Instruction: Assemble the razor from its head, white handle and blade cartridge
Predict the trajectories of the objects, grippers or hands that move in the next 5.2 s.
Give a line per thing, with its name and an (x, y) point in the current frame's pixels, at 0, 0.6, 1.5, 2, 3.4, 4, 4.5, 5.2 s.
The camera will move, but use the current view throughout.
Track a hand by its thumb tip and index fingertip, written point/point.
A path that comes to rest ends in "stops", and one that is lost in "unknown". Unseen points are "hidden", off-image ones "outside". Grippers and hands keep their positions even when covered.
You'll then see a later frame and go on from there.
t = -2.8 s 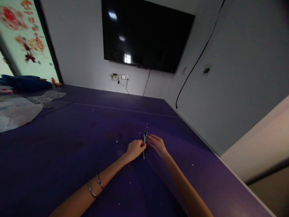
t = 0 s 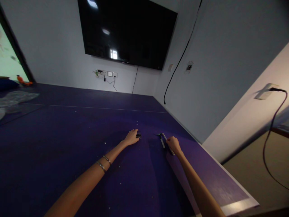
small dark blade cartridge: (139, 135) (138, 135) (153, 143) (172, 141) stops
left hand: (138, 138)/(139, 131) (137, 138)/(139, 133) (148, 148)/(151, 137) (132, 145)/(135, 138) (107, 144)/(107, 138) stops
right hand: (167, 141)/(166, 142) (164, 137)/(162, 138) (157, 147)/(155, 138) (176, 143)/(172, 137) (149, 151)/(148, 144) (149, 151)/(148, 145) (150, 151)/(148, 145) (163, 142)/(163, 140)

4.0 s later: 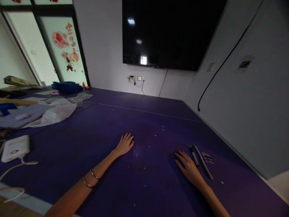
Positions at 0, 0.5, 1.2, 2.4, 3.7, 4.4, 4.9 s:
black and silver razor head: (195, 157) (195, 157) (193, 154) (187, 150) (147, 144) (149, 139) (149, 138)
left hand: (133, 142)/(134, 138) (134, 142)/(134, 137) (133, 142)/(133, 137) (156, 144)/(156, 145) (150, 139)/(148, 138) (150, 144)/(146, 145) (150, 144)/(147, 146)
right hand: (177, 162)/(175, 154) (177, 161)/(175, 154) (196, 156)/(195, 153) (190, 156)/(186, 154) (199, 182)/(195, 178) (211, 175)/(211, 173) (202, 167)/(205, 173)

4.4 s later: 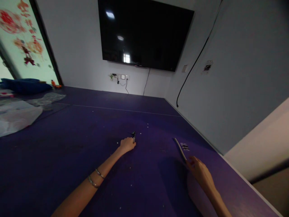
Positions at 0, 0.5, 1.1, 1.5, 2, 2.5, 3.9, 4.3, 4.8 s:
white razor handle: (182, 151) (180, 150) (145, 144) (141, 142) stops
small dark blade cartridge: (185, 147) (185, 147) (185, 147) (185, 147) (185, 147) (185, 147) (149, 139) stops
left hand: (136, 143)/(132, 144) (136, 143)/(133, 145) (135, 142)/(133, 144) (135, 141)/(133, 144) (132, 138)/(131, 144) (132, 138)/(130, 144) (132, 139)/(131, 145) (132, 139)/(131, 144) (122, 133)/(123, 136)
right hand: (187, 161)/(188, 159) (181, 156)/(184, 160) (146, 149)/(147, 152) (140, 148)/(143, 151) (164, 142)/(165, 145) (188, 148)/(184, 142) (150, 142)/(145, 137) (150, 141)/(146, 134) (153, 143)/(153, 136)

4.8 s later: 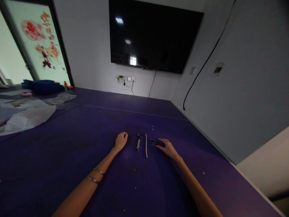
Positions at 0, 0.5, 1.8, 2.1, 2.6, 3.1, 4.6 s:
left hand: (127, 134)/(128, 137) (127, 135)/(128, 138) (128, 138)/(130, 135) (135, 138)/(134, 138) (141, 139)/(138, 137) (138, 135)/(140, 138) (137, 136)/(136, 142)
right hand: (158, 146)/(158, 139) (156, 145)/(155, 139) (163, 147)/(161, 143) stops

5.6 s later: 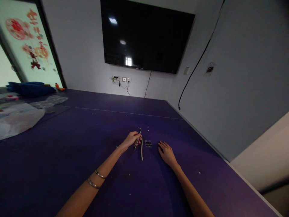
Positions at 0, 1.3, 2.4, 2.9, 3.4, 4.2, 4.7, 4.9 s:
black and silver razor head: (138, 139) (140, 135) (140, 139) (141, 139) (142, 140) stops
white razor handle: (142, 148) (153, 131) (153, 136) (155, 135) (156, 138) (154, 138) stops
left hand: (141, 135)/(141, 137) (143, 137)/(140, 135) (144, 142)/(140, 140) (144, 143)/(141, 141) (146, 144)/(143, 142) stops
right hand: (160, 148)/(158, 144) (157, 135)/(155, 138) (163, 137)/(158, 134) stops

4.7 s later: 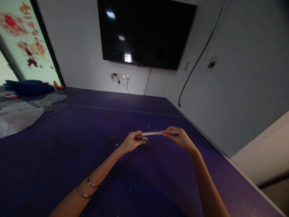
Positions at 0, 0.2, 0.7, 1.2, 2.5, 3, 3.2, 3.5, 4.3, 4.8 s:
black and silver razor head: (143, 139) (142, 139) (143, 138) (142, 138) (141, 137) (141, 136) (142, 137) (142, 137) (139, 132) (140, 131)
white razor handle: (154, 133) (154, 135) (154, 133) (154, 133) (154, 133) (156, 133) (157, 133) (158, 133) (155, 143) (151, 141)
left hand: (146, 143)/(143, 140) (147, 143)/(143, 140) (146, 142)/(143, 140) (146, 142)/(142, 139) (145, 141)/(141, 138) (145, 141)/(142, 138) (146, 141)/(142, 139) (146, 141)/(142, 139) (142, 134)/(140, 135) (140, 133)/(142, 135)
right hand: (164, 134)/(160, 132) (164, 136)/(160, 133) (165, 135)/(161, 132) (164, 135)/(160, 132) (165, 135)/(161, 132) (166, 136)/(162, 132) (166, 136)/(162, 132) (167, 136)/(163, 133) (158, 148)/(155, 144) (153, 146)/(151, 138)

